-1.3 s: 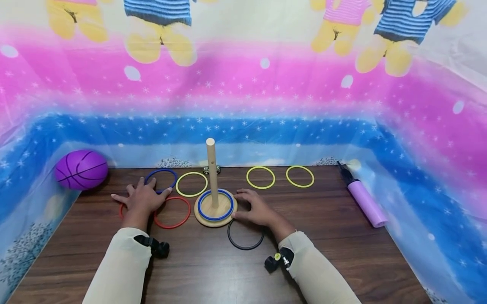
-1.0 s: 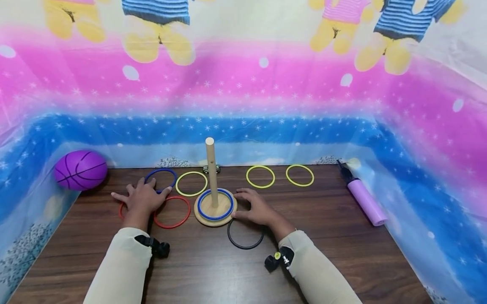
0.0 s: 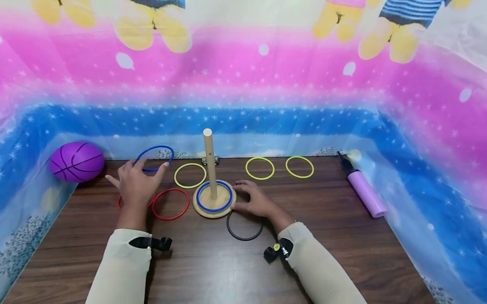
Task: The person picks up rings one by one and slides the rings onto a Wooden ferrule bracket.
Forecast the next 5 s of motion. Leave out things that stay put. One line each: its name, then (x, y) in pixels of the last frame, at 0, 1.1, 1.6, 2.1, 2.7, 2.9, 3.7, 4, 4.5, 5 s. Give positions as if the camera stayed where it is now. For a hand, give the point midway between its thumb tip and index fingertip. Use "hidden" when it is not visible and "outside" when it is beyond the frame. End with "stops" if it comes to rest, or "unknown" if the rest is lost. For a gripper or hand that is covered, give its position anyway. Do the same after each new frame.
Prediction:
blue plastic ring: (154, 159) (170, 127) (183, 125) (202, 145) (209, 167) (210, 172) (209, 187) (209, 188) (213, 193) (213, 193)
left hand: (157, 159) (168, 130) (178, 128) (195, 148) (201, 167) (203, 172) (202, 186) (201, 188) (205, 192) (206, 192)

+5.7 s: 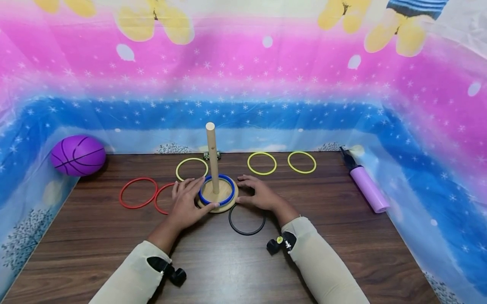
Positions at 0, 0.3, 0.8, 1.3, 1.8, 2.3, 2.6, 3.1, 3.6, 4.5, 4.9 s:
red plastic ring: (139, 193) (139, 193) (139, 193) (139, 193) (139, 193) (138, 193) (138, 193) (134, 188) (146, 178) (163, 139) (173, 131)
left hand: (208, 189) (207, 188) (181, 177) (154, 179) (140, 185) (141, 190) (140, 190) (137, 185) (148, 178) (167, 141) (176, 133)

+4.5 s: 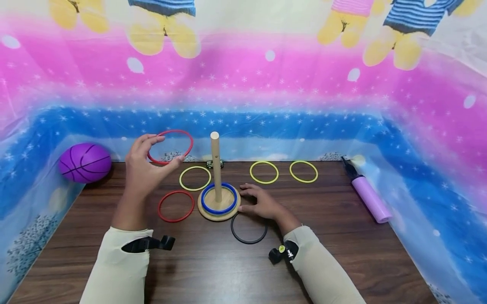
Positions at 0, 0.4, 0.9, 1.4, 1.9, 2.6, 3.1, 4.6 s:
red plastic ring: (170, 147) (179, 139) (200, 136) (213, 160) (219, 181) (221, 193) stops
left hand: (173, 149) (181, 141) (202, 140) (213, 160) (215, 179) (216, 191) stops

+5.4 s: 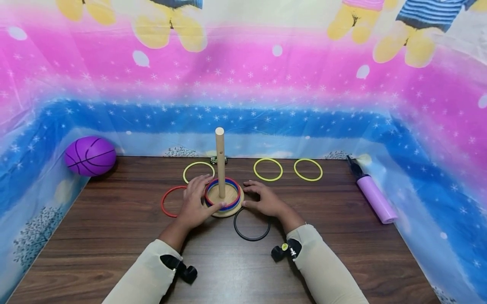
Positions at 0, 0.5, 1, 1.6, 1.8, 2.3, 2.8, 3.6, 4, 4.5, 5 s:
red plastic ring: (180, 202) (180, 202) (180, 202) (179, 202) (180, 202) (180, 202) (177, 196) (176, 179) (174, 158) (178, 144) (189, 133)
left hand: (215, 188) (197, 190) (184, 194) (184, 199) (184, 199) (183, 199) (178, 193) (179, 178) (178, 157) (182, 143) (193, 134)

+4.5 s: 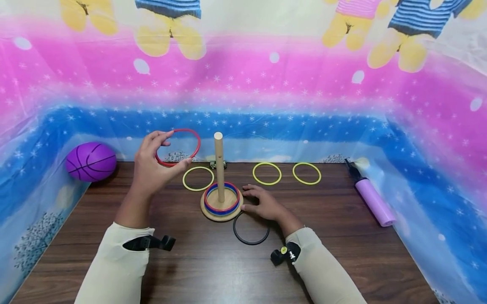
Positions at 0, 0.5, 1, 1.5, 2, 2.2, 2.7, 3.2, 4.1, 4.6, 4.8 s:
red plastic ring: (177, 148) (188, 137) (207, 141) (215, 164) (218, 183) (221, 188) (224, 194) stops
left hand: (181, 147) (193, 138) (210, 143) (217, 163) (219, 182) (220, 187) (221, 191) (221, 192) (222, 192) (218, 190) (215, 187)

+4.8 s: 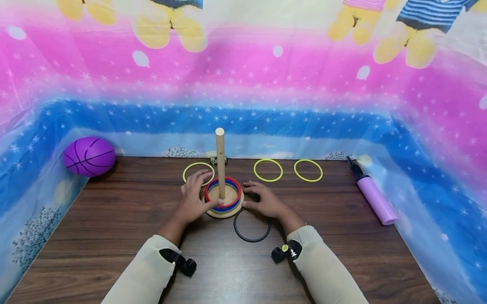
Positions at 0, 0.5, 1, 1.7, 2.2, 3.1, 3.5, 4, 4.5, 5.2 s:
yellow plastic ring: (199, 174) (199, 174) (199, 174) (199, 174) (199, 175) (196, 174) (192, 168) (189, 159) (188, 144) (195, 123)
left hand: (215, 184) (196, 176) (193, 174) (195, 173) (196, 174) (192, 173) (188, 167) (185, 159) (185, 146) (193, 130)

